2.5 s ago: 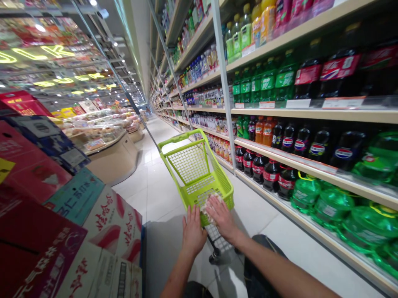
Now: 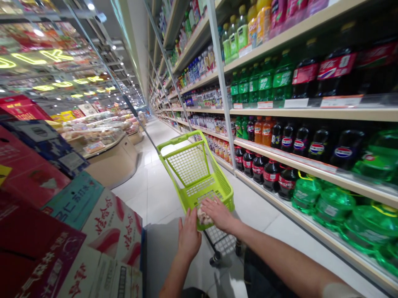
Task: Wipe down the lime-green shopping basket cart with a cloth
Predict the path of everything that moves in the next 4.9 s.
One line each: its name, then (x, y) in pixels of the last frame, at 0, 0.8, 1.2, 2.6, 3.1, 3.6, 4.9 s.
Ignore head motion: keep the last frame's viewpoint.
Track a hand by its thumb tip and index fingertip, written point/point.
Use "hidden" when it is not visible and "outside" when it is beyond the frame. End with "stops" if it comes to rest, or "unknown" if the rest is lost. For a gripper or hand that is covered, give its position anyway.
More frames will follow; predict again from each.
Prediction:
white patterned cloth: (206, 212) (219, 204) (227, 198) (210, 211) (219, 205) (212, 210) (218, 207)
left hand: (193, 235)/(197, 210) (199, 237)/(199, 211) (197, 237)/(198, 211) (198, 240)/(200, 213) (197, 240)/(199, 214) (193, 234)/(195, 211) (207, 211)/(207, 216)
right hand: (210, 212)/(203, 207) (222, 210)/(212, 203) (229, 203)/(220, 197) (218, 214)/(208, 209) (227, 209)/(217, 203) (222, 214)/(211, 207) (224, 211)/(213, 203)

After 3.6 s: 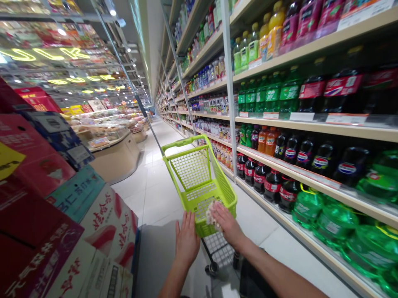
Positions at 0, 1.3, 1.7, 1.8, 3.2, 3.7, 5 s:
lime-green shopping basket cart: (200, 184) (200, 183) (196, 187) (195, 189) (181, 203) (179, 201) (181, 199)
white patterned cloth: (213, 214) (219, 212) (238, 197) (237, 204) (218, 192) (209, 198) (191, 203)
left hand: (192, 238)/(195, 215) (208, 215)/(207, 221) (216, 217)/(217, 203) (206, 216)/(208, 199) (178, 224)/(178, 202) (137, 226)/(127, 209) (171, 217)/(170, 201)
right hand: (223, 220)/(212, 211) (225, 216)/(214, 208) (241, 206)/(233, 198) (240, 213)/(232, 202) (221, 202)/(212, 190) (214, 207)/(204, 195) (200, 205)/(187, 199)

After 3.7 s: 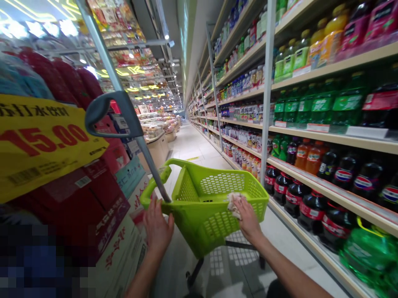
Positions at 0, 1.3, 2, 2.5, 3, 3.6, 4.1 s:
white patterned cloth: (235, 204) (216, 205) (246, 199) (251, 199) (250, 199) (259, 197) (253, 199)
left hand: (172, 213)/(166, 196) (199, 213)/(199, 198) (205, 217)/(203, 200) stops
right hand: (239, 215)/(230, 201) (226, 210)/(213, 200) (251, 206)/(242, 197) (255, 206)/(246, 196) (254, 207)/(245, 197) (260, 206)/(253, 194) (255, 208)/(247, 195)

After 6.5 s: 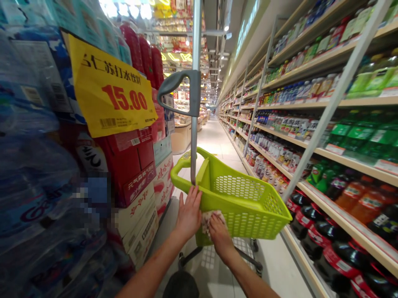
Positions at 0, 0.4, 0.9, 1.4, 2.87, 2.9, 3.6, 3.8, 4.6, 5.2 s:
lime-green shopping basket cart: (227, 197) (226, 197) (227, 196) (227, 198) (228, 192) (227, 192) (231, 198) (228, 199) (234, 223) (243, 242)
white patterned cloth: (211, 221) (224, 217) (246, 230) (260, 230) (247, 200) (246, 197) (227, 205) (217, 196) (205, 210) (249, 208)
left hand: (196, 209)/(201, 192) (210, 212)/(214, 195) (225, 217)/(230, 200) (244, 226)/(248, 211) (216, 208)/(223, 193) (216, 208)/(223, 193) (210, 207)/(214, 193) (206, 203)/(207, 188) (188, 219)/(195, 197) (211, 249)/(217, 233)
right hand: (211, 224)/(204, 216) (225, 221)/(220, 213) (248, 232)/(241, 221) (264, 238)/(255, 226) (257, 213)/(248, 199) (254, 213)/(245, 200) (230, 213)/(221, 203) (227, 204)/(217, 192) (207, 212)/(202, 198) (252, 226)/(241, 212)

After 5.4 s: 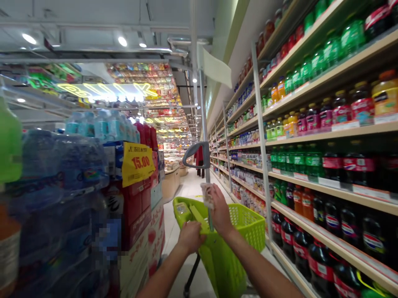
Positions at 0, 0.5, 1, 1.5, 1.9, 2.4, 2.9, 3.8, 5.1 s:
lime-green shopping basket cart: (221, 233) (221, 236) (225, 232) (219, 228) (215, 229) (213, 233) (213, 234) (215, 236) (209, 234)
white patterned cloth: (208, 195) (211, 207) (211, 183) (211, 184) (220, 213) (235, 220) (221, 219) (216, 213) (229, 222)
left hand: (204, 235)/(203, 231) (213, 237)/(207, 237) (216, 238)/(211, 237) (215, 231)/(211, 230) (219, 235)/(210, 227) (224, 234)/(217, 214) (208, 236)/(204, 217) (220, 215)/(219, 209) (230, 228)/(235, 225)
right hand: (212, 201)/(208, 189) (214, 212)/(206, 208) (218, 188)/(209, 184) (218, 191)/(209, 186) (224, 218)/(216, 216) (242, 222)/(234, 218) (229, 227)/(221, 215) (219, 222)/(218, 205) (242, 228)/(237, 214)

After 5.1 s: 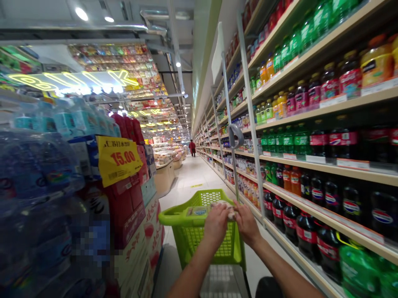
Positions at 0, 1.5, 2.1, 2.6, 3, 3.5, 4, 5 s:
white patterned cloth: (224, 209) (213, 208) (177, 210) (173, 210) (196, 208) (213, 208) stops
left hand: (225, 215)/(230, 211) (210, 216)/(215, 211) (180, 217)/(185, 209) (174, 215)/(179, 207) (193, 217)/(199, 211) (211, 215)/(218, 211) (209, 217)/(216, 212) (206, 218)/(213, 213)
right hand: (237, 213)/(231, 200) (232, 206)/(229, 196) (234, 206)/(231, 198) stops

